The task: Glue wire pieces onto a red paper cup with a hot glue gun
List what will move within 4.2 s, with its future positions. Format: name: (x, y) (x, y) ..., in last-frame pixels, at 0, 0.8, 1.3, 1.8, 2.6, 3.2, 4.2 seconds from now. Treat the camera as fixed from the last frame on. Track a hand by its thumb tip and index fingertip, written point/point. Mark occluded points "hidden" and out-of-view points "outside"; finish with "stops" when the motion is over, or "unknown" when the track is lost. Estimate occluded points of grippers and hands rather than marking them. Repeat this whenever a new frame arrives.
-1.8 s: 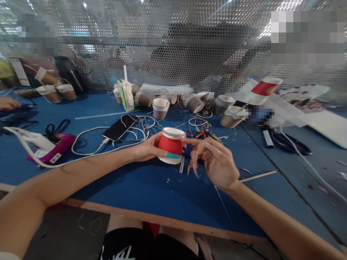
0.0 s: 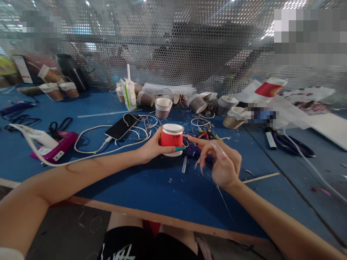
red paper cup: (172, 140) (173, 140) (171, 140) (172, 142) (159, 127) (168, 136) (170, 137)
blue hot glue gun: (194, 151) (194, 151) (194, 151) (194, 151) (191, 148) (223, 138) (212, 150)
thin grey wire: (175, 134) (182, 137) (181, 136) (180, 140) (166, 130) (174, 133) (175, 133)
left hand: (179, 150)/(174, 131) (176, 150)/(175, 133) (171, 140)/(175, 132) (170, 146)/(179, 136) (153, 126)/(172, 123) (170, 139)/(175, 132) (173, 141)/(174, 133)
right hand: (213, 144)/(205, 163) (225, 144)/(214, 147) unknown

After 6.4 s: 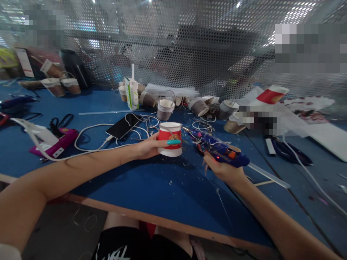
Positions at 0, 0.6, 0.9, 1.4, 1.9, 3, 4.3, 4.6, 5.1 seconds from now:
red paper cup: (170, 139) (170, 142) (170, 142) (169, 148) (166, 132) (172, 143) (173, 146) stops
blue hot glue gun: (215, 145) (211, 140) (202, 145) (199, 140) stops
thin grey wire: (176, 136) (176, 143) (177, 144) (176, 155) (193, 135) (196, 178) stops
left hand: (171, 143)/(177, 136) (166, 145)/(178, 140) (165, 144)/(179, 140) (161, 144)/(183, 150) (162, 130)/(175, 130) (166, 140)/(178, 141) (177, 155)/(181, 141) (178, 157)/(181, 140) (178, 157)/(177, 137)

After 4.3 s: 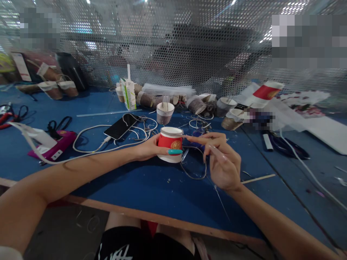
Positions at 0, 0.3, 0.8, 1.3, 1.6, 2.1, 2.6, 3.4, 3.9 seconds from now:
right hand: (213, 148)/(207, 160) (196, 160)/(193, 166) (200, 160)/(194, 166) (196, 163)/(191, 166) (194, 161)/(191, 166) (227, 140)/(215, 156) (201, 159)/(195, 165) (223, 139)/(209, 155) (219, 142)/(212, 157)

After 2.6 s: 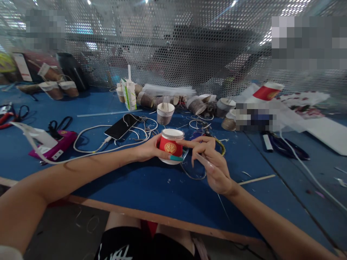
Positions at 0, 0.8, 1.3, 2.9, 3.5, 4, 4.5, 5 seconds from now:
red paper cup: (171, 146) (170, 147) (169, 144) (168, 138) stops
blue hot glue gun: (195, 138) (195, 138) (195, 138) (224, 134) (210, 151) (209, 150) (212, 149) (213, 146)
thin grey wire: (194, 177) (194, 178) (193, 177) (194, 157) (193, 170) stops
left hand: (173, 158)/(178, 139) (169, 158)/(178, 141) (171, 152)/(175, 136) (170, 150)/(174, 136) (172, 153)/(172, 139) (171, 153)/(172, 137) (170, 152)/(173, 136) (169, 151)/(174, 135)
right hand: (201, 159)/(196, 166) (223, 139)/(209, 155) (219, 142)/(212, 157) (204, 136)/(208, 137) (192, 153)/(202, 156) (192, 155)/(203, 156) (196, 152)/(206, 156) (199, 150)/(206, 154)

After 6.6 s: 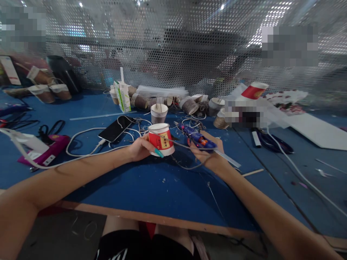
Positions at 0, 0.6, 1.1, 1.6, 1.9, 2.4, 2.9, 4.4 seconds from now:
thin grey wire: (187, 168) (185, 163) (185, 163) (186, 163) (185, 162) (184, 163) (185, 163) (181, 161)
left hand: (153, 151)/(168, 139) (155, 154)/(171, 142) (161, 154)/(171, 142) (163, 156)/(174, 139) (168, 156)/(172, 138) (167, 156)/(172, 138) (165, 157)/(174, 142) (164, 156)/(171, 139)
right hand: (190, 145)/(198, 145) (193, 144)/(202, 133) (188, 166)/(183, 163) (199, 152)/(199, 148) (186, 162)/(181, 160) (190, 154)/(189, 158) (193, 151)/(192, 154) (184, 163)/(182, 162)

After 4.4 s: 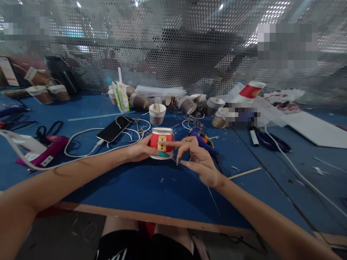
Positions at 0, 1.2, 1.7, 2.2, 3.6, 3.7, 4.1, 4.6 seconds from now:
red paper cup: (162, 143) (160, 144) (161, 142) (158, 135) (160, 139) stops
blue hot glue gun: (198, 140) (198, 140) (198, 140) (198, 140) (207, 140) (206, 142) (199, 147) (197, 148)
left hand: (162, 156)/(169, 139) (160, 157)/(168, 141) (163, 156)/(169, 138) (159, 147)/(164, 131) (159, 149)/(168, 136) (160, 149)/(168, 135) (160, 150)/(164, 141) (159, 151)/(166, 140)
right hand: (182, 162)/(180, 161) (180, 166)/(179, 167) (193, 145)/(190, 148) (200, 139)/(204, 129) (188, 143)/(191, 147) unknown

